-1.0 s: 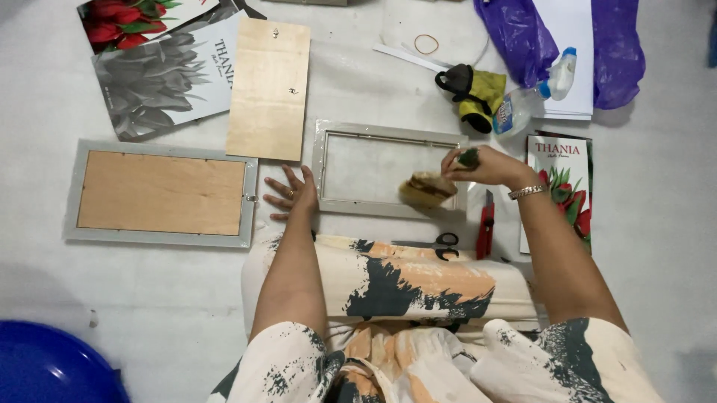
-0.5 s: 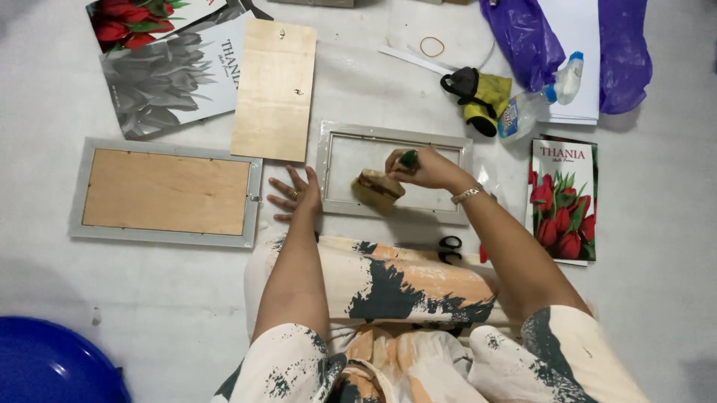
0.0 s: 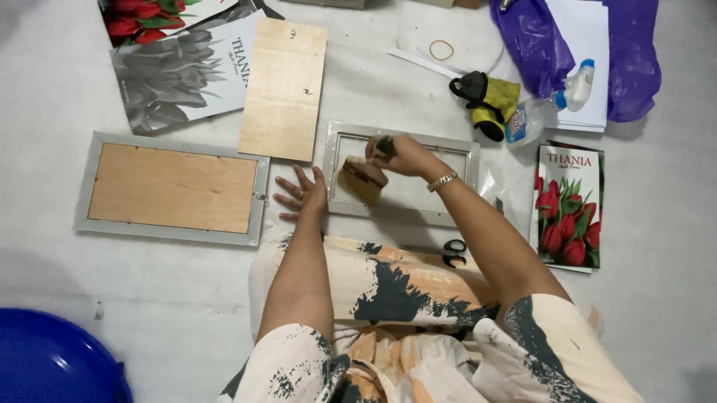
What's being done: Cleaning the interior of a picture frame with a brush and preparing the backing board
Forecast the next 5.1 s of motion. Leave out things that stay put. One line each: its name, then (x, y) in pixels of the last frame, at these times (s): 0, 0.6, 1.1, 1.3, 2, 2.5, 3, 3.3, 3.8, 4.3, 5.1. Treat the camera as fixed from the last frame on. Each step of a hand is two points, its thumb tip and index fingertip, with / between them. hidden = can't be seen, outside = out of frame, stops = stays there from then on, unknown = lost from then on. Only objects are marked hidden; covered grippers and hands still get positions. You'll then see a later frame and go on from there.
wide paintbrush with dark green handle: (369, 170) (364, 137) (378, 118) (443, 135) (368, 148) (448, 177) (350, 178) (368, 179) (364, 180) (379, 177) (445, 164)
right hand: (367, 165)/(376, 163) (364, 126)/(369, 127) (376, 118)/(382, 111) (435, 128)/(449, 131) (360, 138)/(369, 128) (441, 164)/(452, 158) (338, 165)/(350, 161) (365, 157)/(373, 159) (370, 164)/(373, 158) (383, 163)/(385, 162) (458, 165)/(454, 154)

